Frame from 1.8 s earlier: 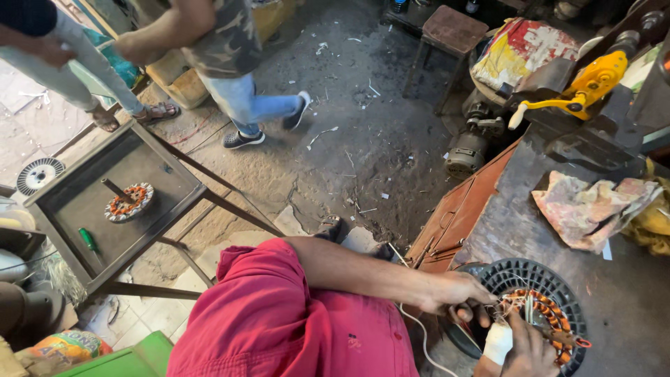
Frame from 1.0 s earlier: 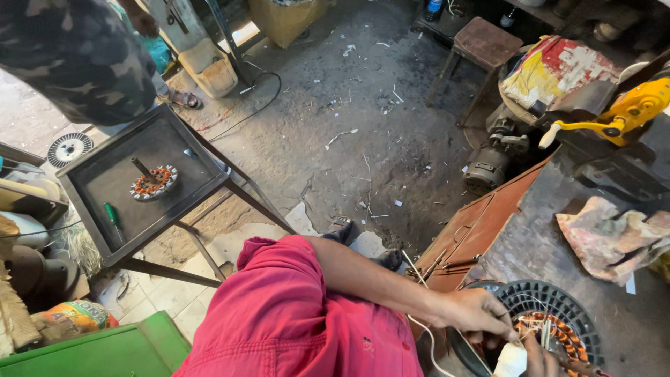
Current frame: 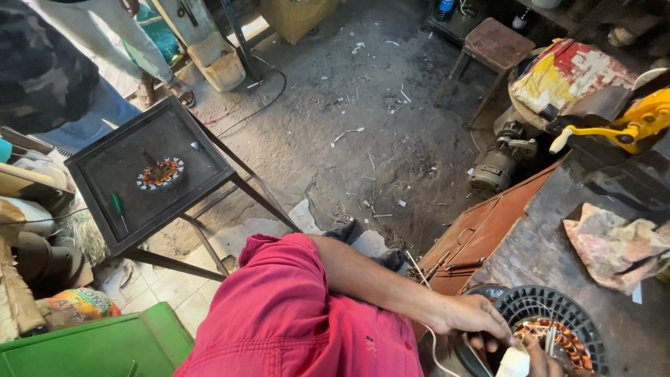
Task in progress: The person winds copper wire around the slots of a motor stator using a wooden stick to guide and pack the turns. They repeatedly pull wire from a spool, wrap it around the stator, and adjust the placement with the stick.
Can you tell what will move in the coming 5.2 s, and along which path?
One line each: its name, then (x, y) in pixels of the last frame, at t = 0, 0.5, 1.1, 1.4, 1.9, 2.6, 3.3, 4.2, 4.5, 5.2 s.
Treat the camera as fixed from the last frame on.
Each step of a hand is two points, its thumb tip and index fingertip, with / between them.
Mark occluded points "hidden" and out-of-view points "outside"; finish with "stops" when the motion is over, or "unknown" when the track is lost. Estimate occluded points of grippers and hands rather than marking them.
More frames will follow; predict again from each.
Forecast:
copper-wound motor stator: (552, 349) (554, 349) (555, 351) (557, 353) (557, 358) (555, 365) outside outside stops
left hand: (508, 338)/(513, 344) (510, 342)/(518, 334) (503, 339)/(524, 345) (521, 344)/(524, 346) (522, 339)/(518, 346) (505, 347)/(508, 341) (478, 354)/(476, 361) (481, 357)/(495, 352) (473, 340)/(476, 359) (476, 360)/(482, 357)
right hand: (520, 345)/(532, 333) (526, 347)/(532, 333) (537, 352)/(539, 338) (520, 352)/(532, 343) (509, 370)/(533, 343) (511, 363)/(530, 348) outside outside/(518, 363) stops

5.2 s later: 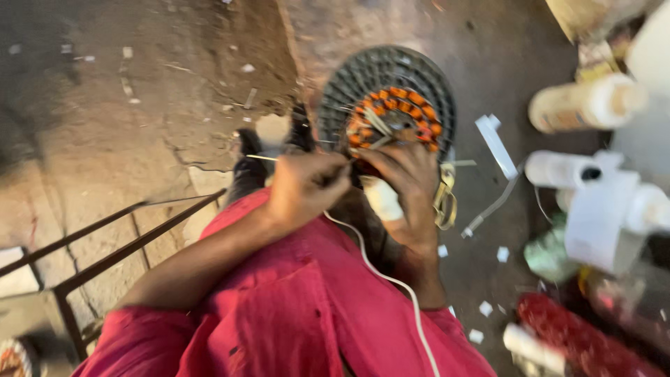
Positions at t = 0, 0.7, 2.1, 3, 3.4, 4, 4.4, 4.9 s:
copper-wound motor stator: (394, 128) (385, 77) (364, 142) (350, 135) (346, 137) stops
left hand: (347, 175)/(350, 166) (365, 106)/(371, 109) outside (303, 171)/(308, 89) (303, 190)/(306, 141) (307, 167)/(315, 157) (322, 130)/(322, 122) (327, 151)/(331, 141)
right hand: (368, 192)/(366, 151) (376, 99)/(372, 65) (406, 213)/(386, 163) (336, 202)/(395, 185) (388, 229)/(405, 200) (332, 211)/(331, 176) (330, 210)/(331, 168) (324, 224)/(352, 171)

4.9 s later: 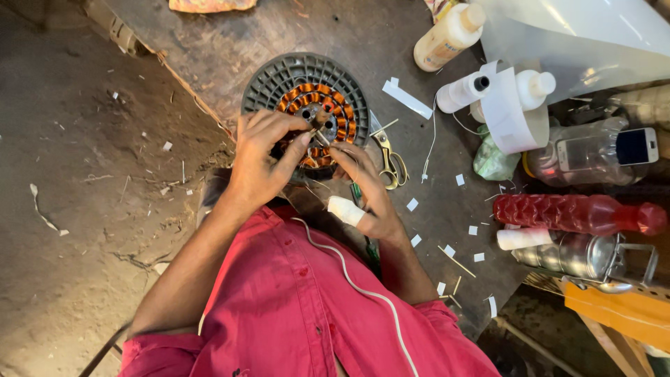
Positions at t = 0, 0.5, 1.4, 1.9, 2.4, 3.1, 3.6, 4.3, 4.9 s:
copper-wound motor stator: (316, 125) (316, 121) (325, 121) (348, 133) (353, 139) (324, 127) (319, 129) (312, 129) (313, 129)
left hand: (305, 141)/(303, 131) (307, 139)/(305, 130) (245, 180)/(238, 165) (256, 215)/(253, 212) (247, 208)/(251, 210) (210, 206)/(194, 188) (290, 177)/(296, 150) (325, 179)/(330, 167) (321, 182)/(330, 167)
right hand: (333, 207)/(333, 149) (338, 198)/(334, 144) (340, 196)/(349, 142) (348, 204)/(364, 155) (347, 215)/(361, 171) (341, 217)/(348, 175) (378, 239)/(356, 195) (395, 211)/(362, 176) (329, 184)/(336, 172)

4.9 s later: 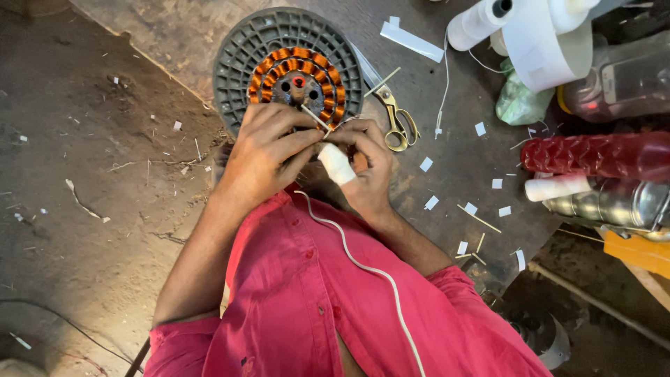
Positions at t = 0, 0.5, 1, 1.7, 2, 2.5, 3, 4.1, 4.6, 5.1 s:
copper-wound motor stator: (296, 93) (296, 92) (291, 85) (295, 76) (293, 75) (291, 76) (294, 77) (295, 72) (299, 84) (298, 80)
left hand: (314, 152)/(319, 134) (311, 138)/(316, 127) (321, 134)/(322, 118) (327, 130)/(328, 109) (326, 127)/(327, 105) (327, 124)/(327, 108) (325, 121)/(320, 114) (329, 129)/(325, 116) (329, 128)/(316, 116) (326, 130)/(327, 110)
right hand: (324, 152)/(330, 138) (339, 143)/(340, 134) (345, 152)/(346, 139) (347, 141)/(353, 126) (348, 146)/(354, 132) (358, 110)/(360, 105) (361, 102)/(369, 100) (358, 85)/(357, 88) (357, 128)/(360, 121) (347, 111)/(347, 92)

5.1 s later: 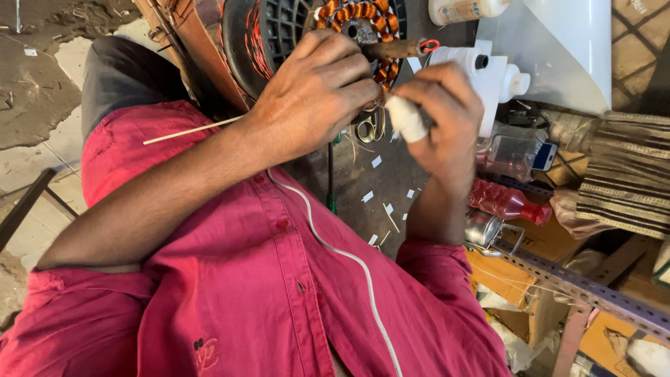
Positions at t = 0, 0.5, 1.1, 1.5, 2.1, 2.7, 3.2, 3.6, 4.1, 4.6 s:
left hand: (356, 108)/(371, 90) (360, 105)/(366, 89) (350, 105)/(347, 88) (340, 110)/(361, 88) (346, 114)/(347, 96) (359, 166)/(355, 154) (350, 124)/(366, 108) (341, 125)/(358, 115) (347, 123)/(352, 113) (341, 135)/(356, 117)
right hand: (391, 103)/(401, 86) (443, 109)/(458, 107) (359, 132)/(368, 100) (354, 117)/(363, 102) (358, 124)/(361, 109) (360, 154)/(372, 135) (384, 162)/(381, 142) (347, 146)/(361, 137) (349, 130)/(365, 119) (357, 142)/(374, 132)

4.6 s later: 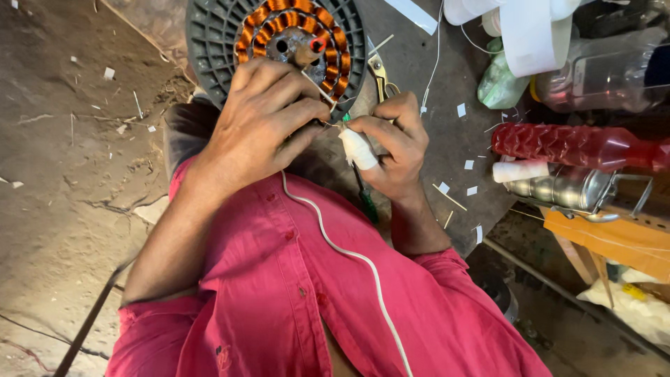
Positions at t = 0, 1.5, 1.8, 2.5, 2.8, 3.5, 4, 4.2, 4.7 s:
left hand: (319, 136)/(323, 114) (308, 125)/(318, 112) (315, 121)/(319, 111) (320, 125)/(319, 114) (318, 133)/(319, 123) stops
right hand: (342, 135)/(353, 121) (344, 144)/(355, 131) (329, 146)/(338, 136) (319, 142)/(329, 132) (335, 128)/(345, 113) (332, 131)/(342, 119) (320, 144)/(332, 131) (324, 137)/(338, 124) (328, 140)/(342, 125)

